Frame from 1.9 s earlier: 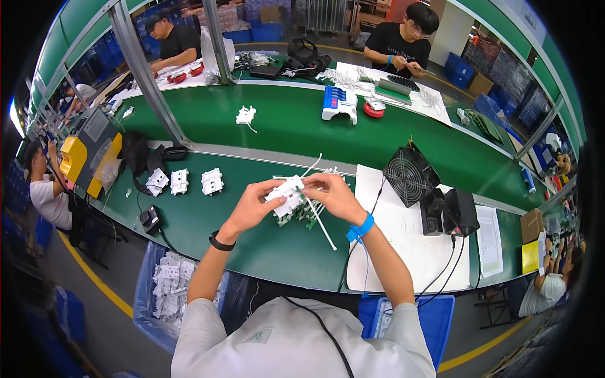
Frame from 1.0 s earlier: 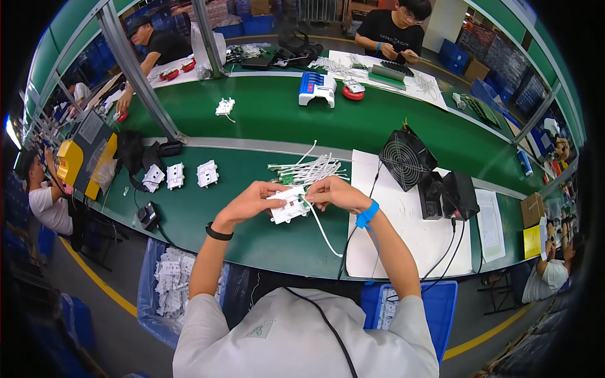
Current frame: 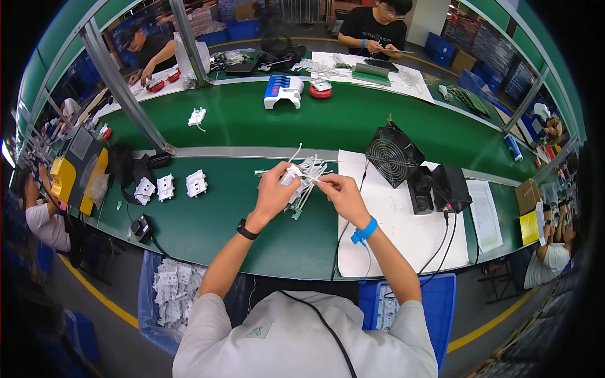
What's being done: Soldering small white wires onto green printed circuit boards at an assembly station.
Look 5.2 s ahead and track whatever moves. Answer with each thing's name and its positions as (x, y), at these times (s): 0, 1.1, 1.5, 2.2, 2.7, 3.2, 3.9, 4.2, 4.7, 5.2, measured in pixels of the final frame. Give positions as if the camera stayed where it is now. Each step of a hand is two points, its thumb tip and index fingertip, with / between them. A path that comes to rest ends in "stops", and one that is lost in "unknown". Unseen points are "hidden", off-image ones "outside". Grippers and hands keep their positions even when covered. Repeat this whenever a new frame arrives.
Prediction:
white plastic housing: (290, 175) (370, 198) (374, 210) (383, 205) stops
small green circuit board with white wire: (311, 180) (376, 193) (380, 208) (389, 204) stops
black soldering iron: (441, 191) (447, 192) (460, 206) (429, 211) (427, 212) (424, 211) (424, 210) (424, 210) (428, 215) (428, 215)
left hand: (297, 177)/(296, 170) (374, 195)/(376, 175) (379, 206)/(380, 194) (379, 213)/(388, 198) stops
right hand: (317, 185)/(316, 184) (436, 183)/(439, 181) (453, 198)/(454, 197) (428, 208)/(427, 211) (425, 210)/(424, 213) (421, 208)/(421, 211) (419, 208)/(420, 211) (420, 208)/(420, 211) (420, 211)/(420, 215) (416, 212)/(417, 216)

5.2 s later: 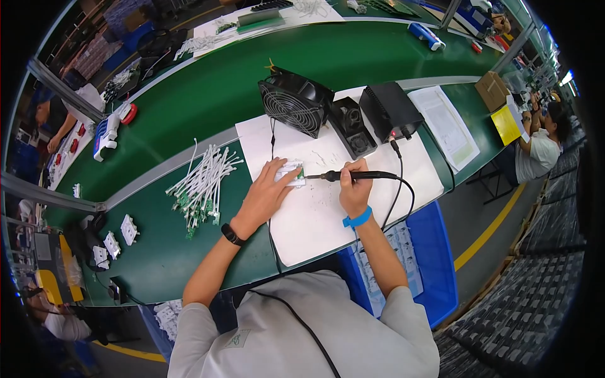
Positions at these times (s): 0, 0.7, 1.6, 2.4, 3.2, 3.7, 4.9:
white plastic housing: (292, 174) (305, 164) (306, 170) (306, 170) (306, 170) (308, 168) (232, 137)
small green circuit board with white wire: (300, 173) (307, 158) (307, 160) (307, 158) (307, 159) (307, 160) (229, 129)
black soldering iron: (348, 176) (361, 165) (344, 171) (348, 174) (348, 174) (365, 171) (355, 130)
left hand: (290, 187)/(298, 168) (309, 184)/(305, 162) (315, 188)/(305, 171) (316, 187)/(306, 171) (313, 188)/(306, 173) (314, 187)/(308, 172) (240, 152)/(213, 120)
right hand: (340, 169)/(344, 172) (358, 159)/(360, 162) (340, 163)/(347, 167) (349, 164)/(353, 169) (351, 164)/(356, 169) (375, 161)/(379, 167) (347, 159)/(352, 152)

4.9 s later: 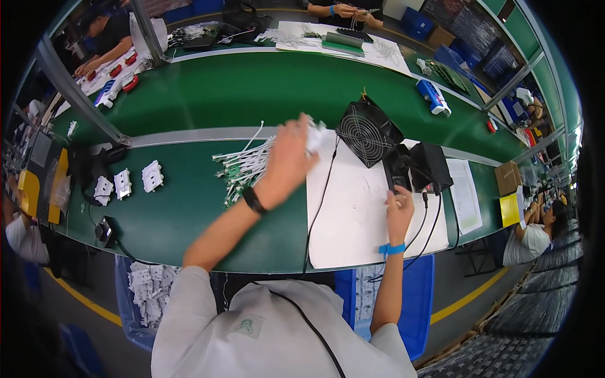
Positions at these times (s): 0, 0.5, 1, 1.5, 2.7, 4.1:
white plastic housing: (313, 135) (176, 89) stops
small green circuit board with white wire: (318, 127) (173, 92) stops
white plastic housing: (152, 176) (155, 177) (157, 178) (176, 169) (240, 213) (316, 180)
small green circuit board with white wire: hidden hidden (237, 164) (286, 113) (255, 201) (321, 170)
left hand: (312, 151)/(302, 113) (194, 155)/(170, 130) (169, 187)/(149, 165) (165, 153)/(192, 144) (246, 166)/(247, 211) (316, 170)/(311, 168)
right hand: (389, 192)/(393, 188) (268, 176)/(269, 171) (237, 166)/(237, 162) (284, 118)/(278, 108) (248, 193)/(249, 191) (385, 179)/(384, 182)

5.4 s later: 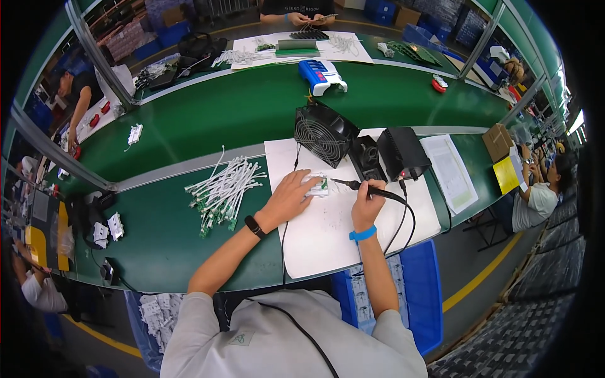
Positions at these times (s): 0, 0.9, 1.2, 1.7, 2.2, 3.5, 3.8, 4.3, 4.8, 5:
black soldering iron: (367, 188) (363, 186) (367, 191) (361, 191) (369, 189) (349, 192) (347, 192) (358, 192) stops
small green circuit board with white wire: (323, 183) (320, 185) (318, 184) (323, 182) (327, 180) (316, 175) stops
left hand: (309, 196)/(318, 177) (310, 196)/(322, 179) (302, 194)/(320, 178) (299, 193)/(319, 179) (309, 199)/(322, 180) (321, 205)/(316, 190) stops
right hand: (362, 181)/(364, 184) (360, 178)/(361, 183) (364, 182)/(366, 186) (355, 184)/(358, 187) (364, 182)/(366, 186) (341, 186)/(349, 189) (340, 186)/(348, 190) (358, 184)/(362, 191) stops

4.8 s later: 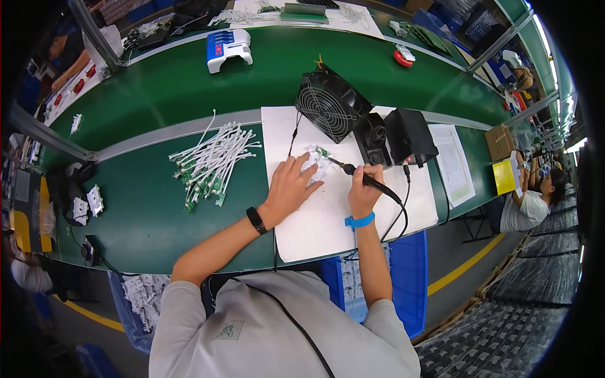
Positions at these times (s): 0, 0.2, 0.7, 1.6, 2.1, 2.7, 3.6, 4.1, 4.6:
black soldering iron: (361, 176) (362, 176) (410, 165) (393, 143) stops
white plastic housing: (318, 163) (317, 163) (314, 163) (215, 109) (100, 123) stops
small green circuit board with white wire: (322, 152) (323, 152) (317, 154) (202, 98) (94, 141) stops
white plastic housing: (95, 199) (95, 199) (95, 199) (95, 199) (95, 199) (104, 188) (118, 188) (153, 199) (172, 218)
small green circuit board with white wire: hidden hidden hidden hidden hidden (208, 165) (203, 176) (187, 171) (201, 191)
left hand: (318, 182)/(314, 166) (318, 182)/(315, 166) (318, 183)/(314, 167) (252, 115)/(241, 100) (140, 158)/(115, 148) (119, 196)/(110, 190) (139, 184)/(114, 173) (151, 174)/(181, 169) (179, 191)/(203, 203)
right hand: (357, 165)/(361, 174) (358, 165)/(362, 174) (412, 153)/(411, 163) (380, 163)/(379, 163) (219, 183)/(217, 178) (208, 167)/(211, 163) (203, 178)/(203, 173) (193, 166)/(193, 161) (196, 185)/(200, 181)

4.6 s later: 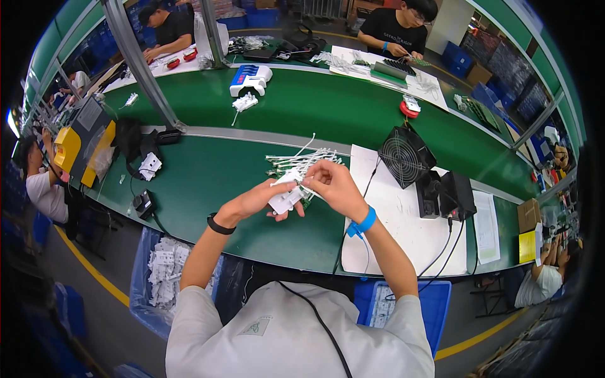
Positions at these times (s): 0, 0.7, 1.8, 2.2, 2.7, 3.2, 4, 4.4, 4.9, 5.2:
black soldering iron: (444, 194) (444, 194) (436, 206) (415, 206) (414, 205) (412, 209) (412, 213) (412, 214) (413, 213) (423, 210)
white plastic housing: (287, 194) (345, 169) (383, 191) (380, 194) (379, 194) (380, 193) (381, 192) (383, 192) (383, 192) (389, 191)
small green circuit board with white wire: (304, 187) (351, 175) (383, 191) (381, 197) (381, 197) (380, 196) (379, 194) (380, 195) (380, 195) (387, 188)
left hand: (291, 179)/(302, 197) (347, 169)/(340, 170) (378, 198)/(384, 177) (370, 205)/(378, 192) (370, 205)/(380, 193) (370, 205)/(379, 194) (368, 204)/(379, 193) (368, 203)/(379, 192) (370, 204)/(379, 192) (383, 207)/(383, 188)
right hand: (304, 181)/(305, 179) (343, 189)/(343, 179) (436, 201)/(434, 203) (412, 200)/(413, 201) (411, 200)/(412, 202) (409, 204)/(412, 206) (408, 207)/(410, 210) (408, 207)/(410, 211) (408, 207)/(410, 211) (418, 206)/(421, 207)

